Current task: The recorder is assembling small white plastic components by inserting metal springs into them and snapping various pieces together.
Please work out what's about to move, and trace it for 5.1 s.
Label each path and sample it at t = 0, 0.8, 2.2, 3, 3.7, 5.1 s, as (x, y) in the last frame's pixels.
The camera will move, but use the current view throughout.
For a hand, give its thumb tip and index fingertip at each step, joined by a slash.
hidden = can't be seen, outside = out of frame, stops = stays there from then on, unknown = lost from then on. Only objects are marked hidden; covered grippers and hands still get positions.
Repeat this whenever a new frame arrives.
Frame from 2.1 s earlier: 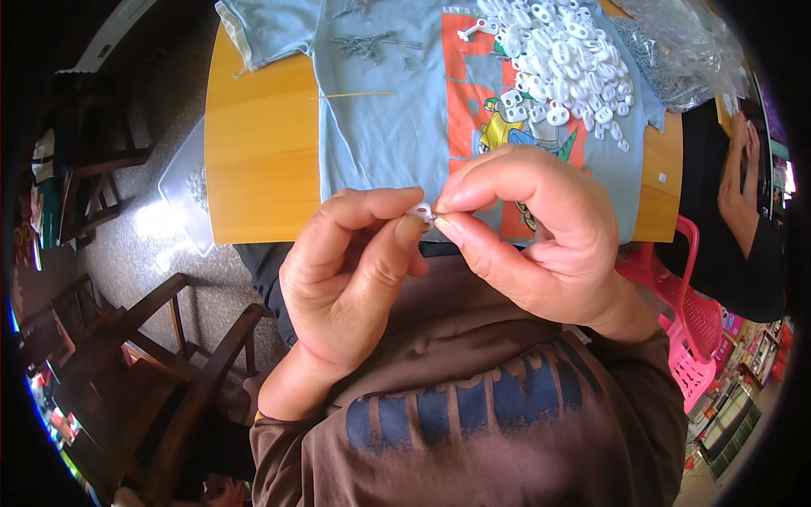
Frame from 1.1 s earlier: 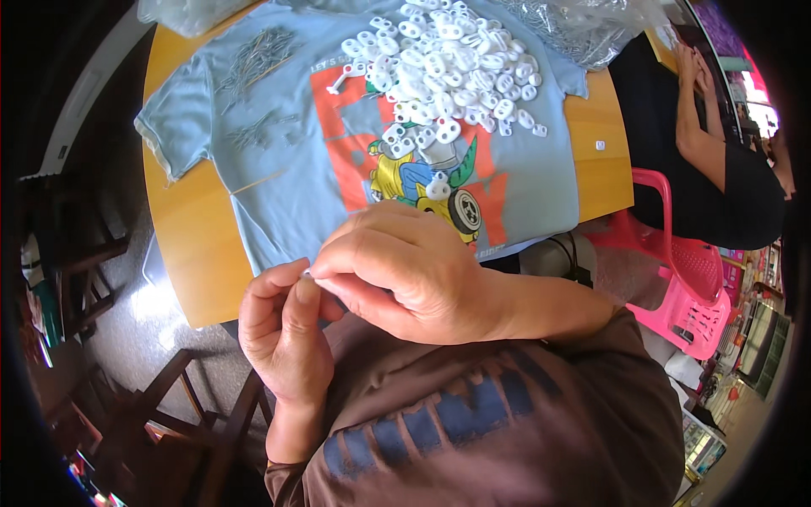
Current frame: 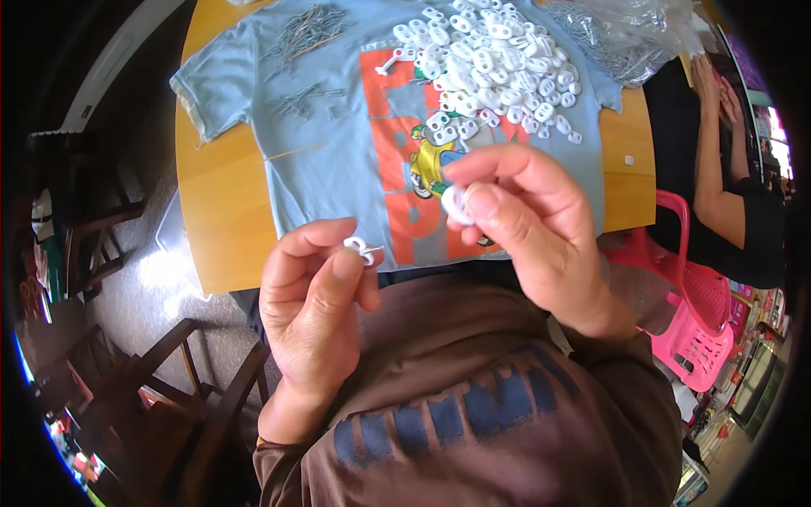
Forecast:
small white plastic cord-lock insert: (359, 248) (360, 262) (395, 269) (391, 278) (393, 276) (401, 280)
small metal spring: (375, 248) (375, 259) (392, 262) hidden hidden hidden
white oval two-hole cord-lock shell: (457, 204) (383, 253) (389, 251) (392, 262) stops
left hand: (342, 254)/(342, 222) (348, 272)/(344, 249) (378, 294)/(357, 223) (389, 300)/(364, 241) (390, 297)/(365, 231) (389, 308)/(371, 239)
right hand: (480, 197)/(451, 176) (399, 254)/(385, 233) (402, 297)/(372, 223) (413, 282)/(378, 237) (412, 285)/(378, 232) (419, 302)/(375, 237)

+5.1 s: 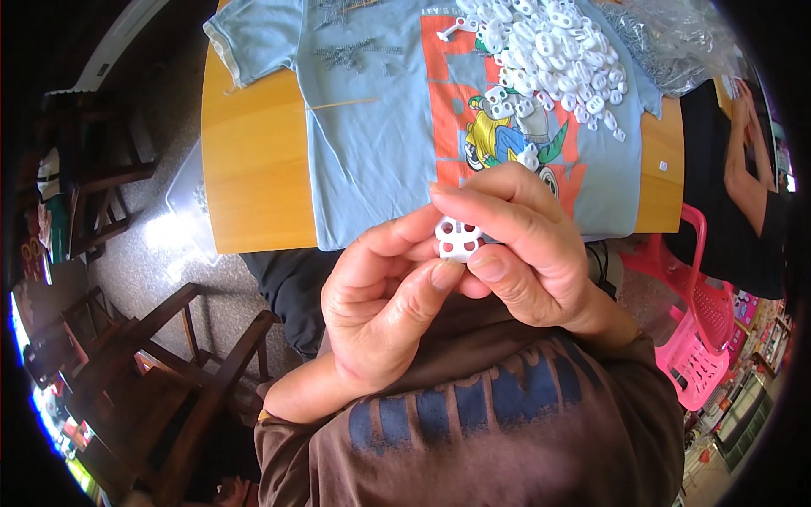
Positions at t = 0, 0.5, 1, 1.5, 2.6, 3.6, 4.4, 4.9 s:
small white plastic cord-lock insert: (457, 250) (459, 254) (462, 254) (465, 257) (304, 230) hidden hidden hidden
white oval two-hole cord-lock shell: (457, 231) (457, 236) (461, 240) (465, 249) (303, 222) hidden hidden hidden
left hand: (439, 279)/(429, 202) (441, 282)/(424, 208) (449, 284)/(432, 218) (454, 288)/(441, 229) (295, 248)/(278, 212) (406, 124)/(432, 96) (486, 117)/(489, 111) (358, 192)/(357, 179)
right hand: (484, 274)/(438, 199) (481, 291)/(434, 200) (481, 272)/(435, 203) (489, 283)/(443, 216) (453, 247)/(444, 185) (473, 243)/(467, 225) (474, 239)/(465, 224) (446, 110)/(422, 76)

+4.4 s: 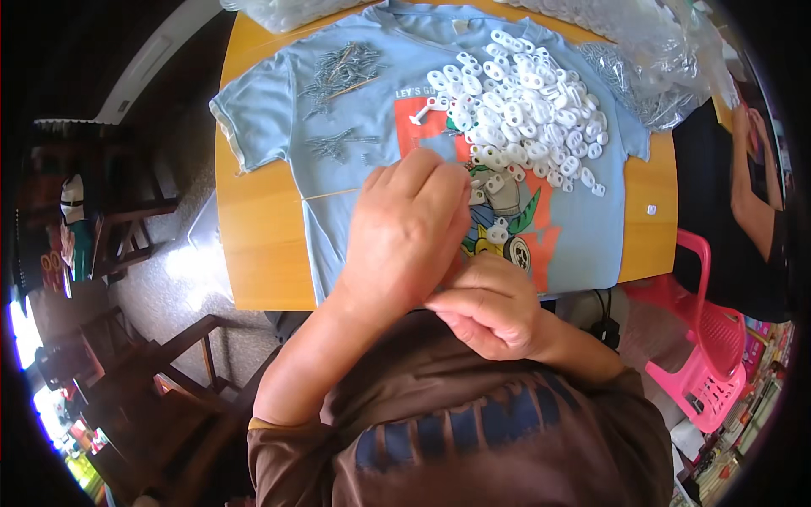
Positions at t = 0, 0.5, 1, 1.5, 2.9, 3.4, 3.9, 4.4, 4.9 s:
small white plastic cord-lock insert: hidden (363, 257) (373, 260) (370, 256) (353, 290) (358, 294) (364, 298) (371, 302) (373, 302)
small metal spring: hidden hidden hidden (373, 164) (372, 297) (377, 298) (377, 299) (388, 304) (387, 306)
left hand: (456, 196)/(457, 193) (350, 265)/(346, 259) (365, 266)/(359, 264) (361, 263)/(354, 261) (355, 297)/(352, 277) (374, 306)/(366, 301) (358, 296)/(369, 295) (356, 313)/(360, 277) (357, 315)/(360, 291)
right hand: (447, 306)/(434, 297) (417, 197)/(391, 172) (429, 185)/(413, 162) (382, 167)/(391, 156) (390, 300)/(392, 295) (395, 300)/(395, 295) (393, 300)/(381, 289) (407, 311)/(402, 302) unknown

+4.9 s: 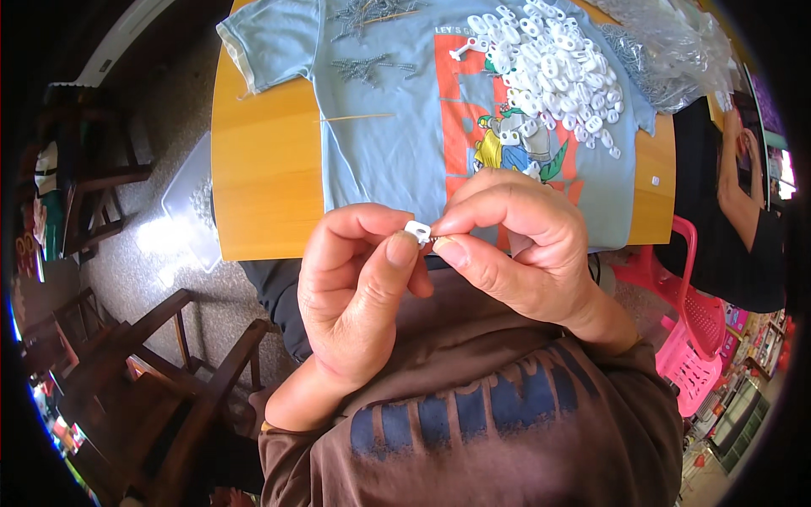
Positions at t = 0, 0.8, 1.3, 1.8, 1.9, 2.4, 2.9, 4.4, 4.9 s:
small white plastic cord-lock insert: (418, 232) (422, 237) (419, 238) (425, 237) (421, 237) (422, 237) (403, 237) (425, 247) (433, 252)
small metal spring: (435, 237) (432, 240) (435, 243) (438, 242) (438, 242) (440, 240) (418, 239) (445, 252) (453, 258)
white oval two-hole cord-lock shell: (606, 138) (606, 138) (606, 138) (606, 138) (606, 138) (606, 138) (606, 138) (504, 230) (481, 245)
left hand: (400, 247)/(400, 220) (415, 255)/(410, 223) (409, 255)/(404, 216) (412, 254)/(418, 226) (416, 256)/(419, 225) (415, 258)/(407, 228) (393, 241)/(387, 218) (408, 258)/(408, 220) (415, 265)/(420, 215)

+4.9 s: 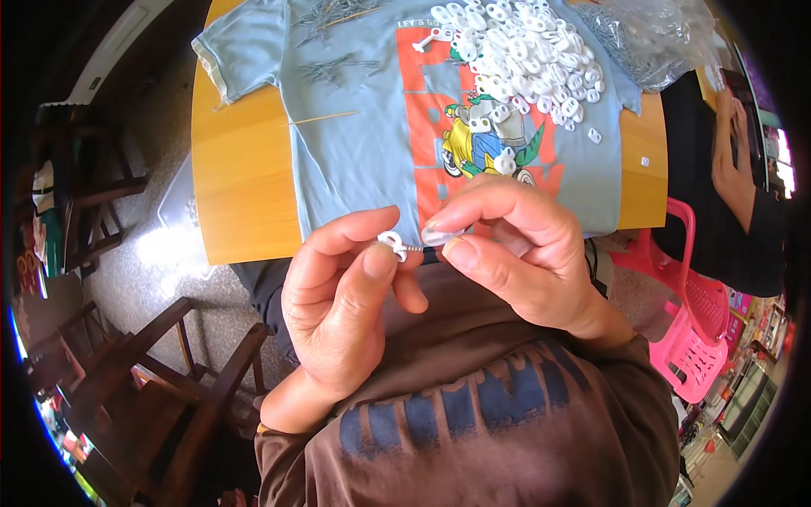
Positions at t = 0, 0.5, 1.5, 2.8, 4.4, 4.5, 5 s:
small white plastic cord-lock insert: (393, 245) (407, 254) (410, 248) (435, 263) (440, 278) stops
white oval two-hole cord-lock shell: (442, 234) (439, 224) (432, 234) (438, 246) (442, 269) (440, 269) (436, 274)
left hand: (374, 259)/(379, 208) (390, 267)/(396, 229) (407, 264)/(409, 239) (418, 284)/(419, 215) (425, 294)/(413, 245) (427, 295)/(413, 247) (419, 302)/(404, 260)
right hand: (459, 247)/(445, 224) (469, 234)/(450, 212) (441, 249)/(443, 237) (447, 276)/(444, 238) (449, 295)/(433, 239) (450, 295)/(432, 240) (441, 301)/(431, 253)

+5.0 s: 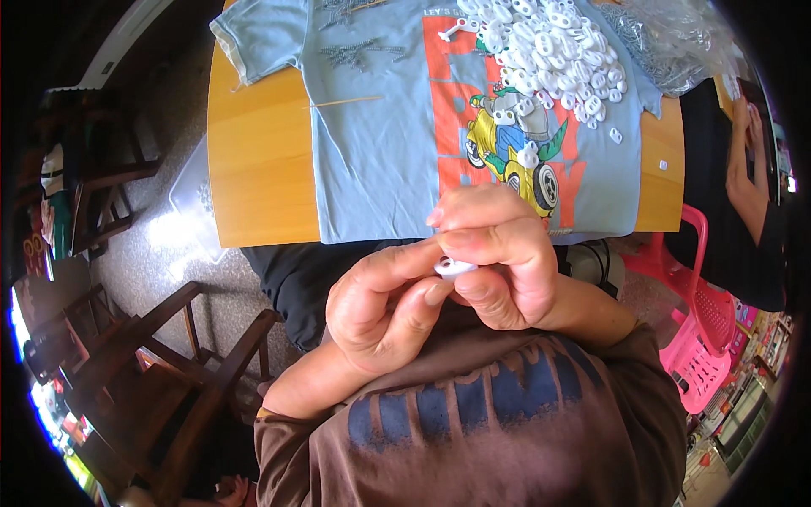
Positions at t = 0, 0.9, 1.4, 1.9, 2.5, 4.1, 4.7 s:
small white plastic cord-lock insert: (616, 136) (616, 136) (616, 136) (615, 137) (453, 240) (355, 205) (364, 211)
left hand: (436, 293)/(423, 250) (158, 255)/(146, 254) (199, 163)/(192, 136) (282, 179)/(276, 152) (425, 224)/(445, 213) (348, 207)/(345, 197) (354, 218)/(351, 202)
right hand: (460, 293)/(452, 243) (433, 235)/(413, 221) (609, 166)/(619, 145) (619, 145)/(623, 137) (474, 233)/(458, 217) (467, 82)/(457, 57) (415, 68)/(418, 59)

